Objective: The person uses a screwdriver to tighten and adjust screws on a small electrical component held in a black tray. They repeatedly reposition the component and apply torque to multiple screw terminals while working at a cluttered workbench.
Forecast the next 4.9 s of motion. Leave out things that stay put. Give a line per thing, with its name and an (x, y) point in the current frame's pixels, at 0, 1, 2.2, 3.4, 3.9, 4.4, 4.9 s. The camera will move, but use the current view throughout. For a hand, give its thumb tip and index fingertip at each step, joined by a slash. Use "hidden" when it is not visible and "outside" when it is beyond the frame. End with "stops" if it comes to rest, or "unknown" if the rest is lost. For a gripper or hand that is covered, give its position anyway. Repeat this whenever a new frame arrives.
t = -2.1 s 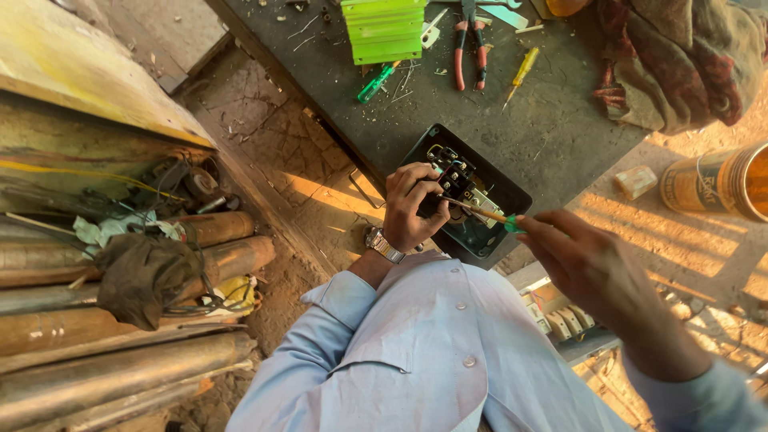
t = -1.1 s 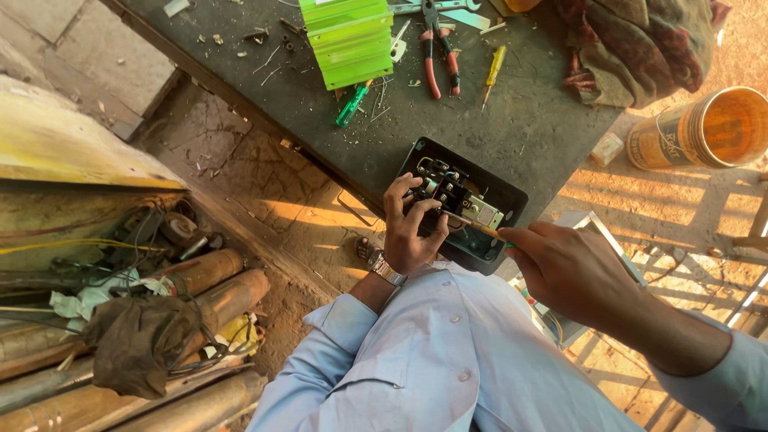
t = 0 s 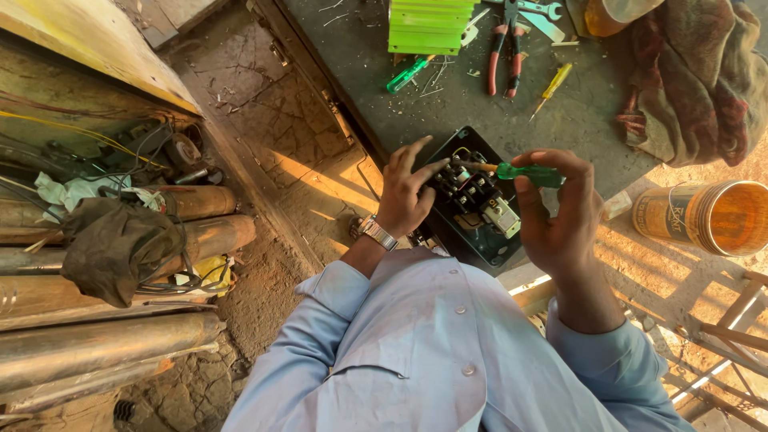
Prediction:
black tray with electrical contactor: (476, 199) (472, 204) (498, 212) (492, 197) (491, 200) (476, 199) (476, 200)
green-handled screwdriver with brown shaft: (506, 170) (463, 163) hidden (503, 153) hidden hidden hidden
right hand: (521, 171)/(541, 156) (475, 160)/(481, 133) (485, 165)/(495, 125) (464, 161)/(489, 127) (495, 164)/(499, 119) (494, 156)/(507, 119) (471, 169)/(478, 139)

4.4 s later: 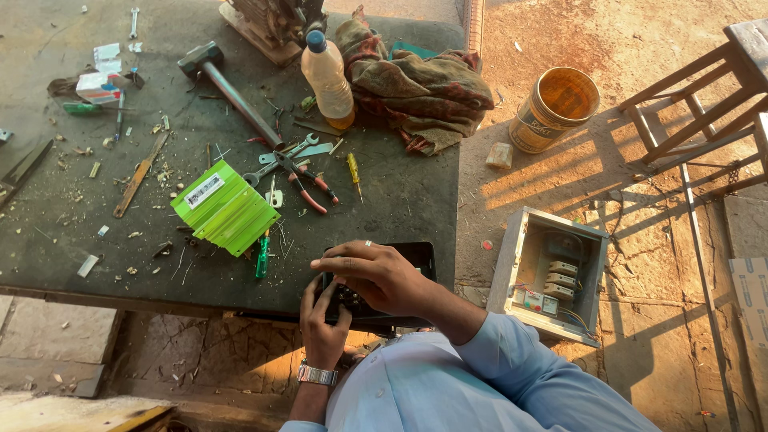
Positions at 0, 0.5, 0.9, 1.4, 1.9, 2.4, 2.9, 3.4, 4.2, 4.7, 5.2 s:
right hand: (336, 281)/(313, 263) (330, 305)/(307, 295) (340, 305)/(321, 295) (345, 299)/(330, 288) (331, 306)/(319, 296) (340, 286)/(327, 272) (335, 289)/(323, 279) (352, 292)/(320, 291) (336, 296)/(317, 287) (344, 290)/(327, 274) (343, 291)/(330, 280)

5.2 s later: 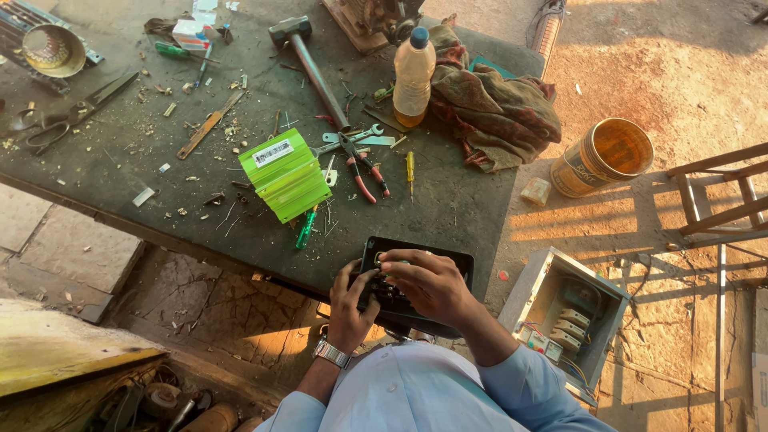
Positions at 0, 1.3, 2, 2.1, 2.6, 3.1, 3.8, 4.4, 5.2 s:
green-handled screwdriver with brown shaft: hidden (385, 280) (390, 269) (390, 270) (377, 272) (373, 272) (386, 264) (398, 256) (442, 289)
left hand: (376, 296)/(373, 268) (377, 297)/(373, 270) (377, 294)/(371, 265) (376, 294)/(372, 266) (378, 295)/(374, 266) (378, 294)/(375, 266) (376, 293)/(369, 263) (375, 291)/(369, 262) (361, 292)/(363, 260)
right hand: (390, 279)/(383, 265) (392, 283)/(385, 272) (397, 273)/(395, 259) (396, 273)/(397, 256) (385, 274)/(381, 261) (377, 277)/(369, 261) (374, 276)/(350, 272) (401, 255)/(405, 234) (433, 289)/(448, 273)

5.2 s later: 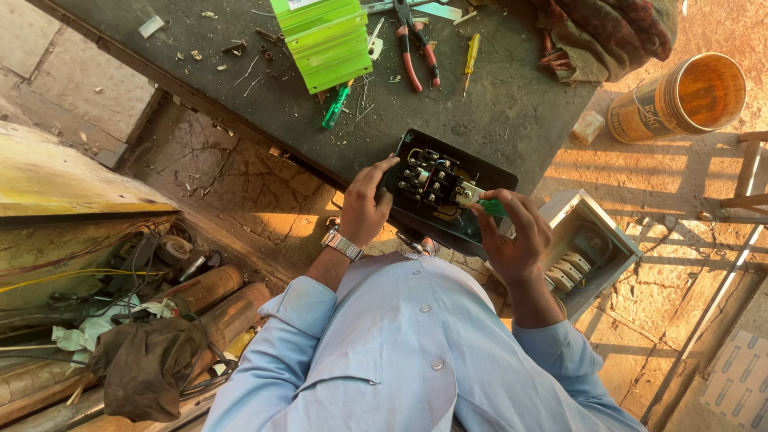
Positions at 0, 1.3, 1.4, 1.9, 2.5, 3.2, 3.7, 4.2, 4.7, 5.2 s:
black tray with electrical contactor: (446, 192) (443, 191) (443, 190) (448, 190) (445, 191) (447, 193) (446, 197) (450, 197) (440, 197) (430, 199)
green-handled screwdriver with brown shaft: (484, 206) (470, 210) (467, 220) (466, 213) (460, 191) hidden hidden hidden hidden hidden
right hand: (471, 205)/(499, 189) (473, 210)/(453, 210) (470, 217)/(457, 222) (509, 196)/(485, 220) (471, 206)/(485, 221) (471, 201)/(470, 221) (474, 207)/(462, 219) (500, 196)/(474, 212) (460, 212)/(459, 227) (474, 209)/(454, 214)

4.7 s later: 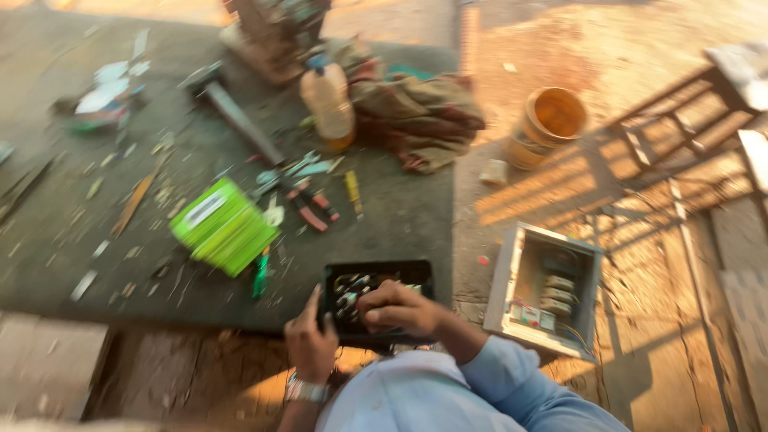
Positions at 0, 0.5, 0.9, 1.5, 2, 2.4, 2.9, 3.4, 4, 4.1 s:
right hand: (370, 319)/(382, 329) (386, 307)/(377, 318) (367, 318)/(358, 321) (372, 314)/(367, 322) (377, 308)/(365, 310) (364, 339)/(358, 343) (367, 322)/(363, 326) (393, 300)/(391, 318) (377, 327)/(366, 334) (374, 324)/(365, 334)

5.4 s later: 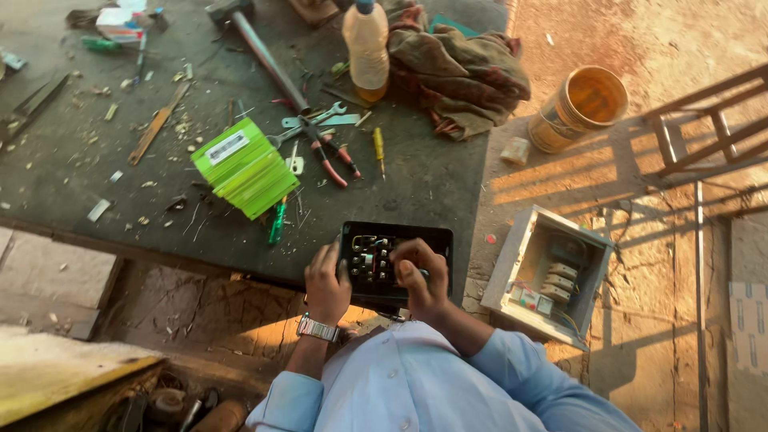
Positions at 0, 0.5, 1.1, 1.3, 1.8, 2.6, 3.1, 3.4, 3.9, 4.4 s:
black tray with electrical contactor: (392, 264) (400, 257) (400, 255) (400, 255) (412, 261) (403, 259) (410, 253) stops
green-handled screwdriver with brown shaft: (414, 272) (486, 260) (500, 259) (488, 251) (468, 264) (429, 288) (416, 284) (415, 283) (409, 277) (415, 288)
left hand: (342, 262)/(337, 238) (348, 245)/(352, 217) (380, 198)/(377, 171) (343, 240)/(330, 225) (367, 287)/(370, 260) (361, 258)/(363, 246) (365, 254)/(369, 244) (368, 256)/(371, 246) stops
right hand: (408, 261)/(397, 258) (556, 240)/(534, 250) (550, 244)/(531, 256) (535, 235)/(522, 248) (489, 236)/(487, 249) (454, 266)/(447, 265) (439, 266)/(437, 273) (431, 269)/(427, 269) (421, 258)/(414, 263) (421, 267)/(415, 276)

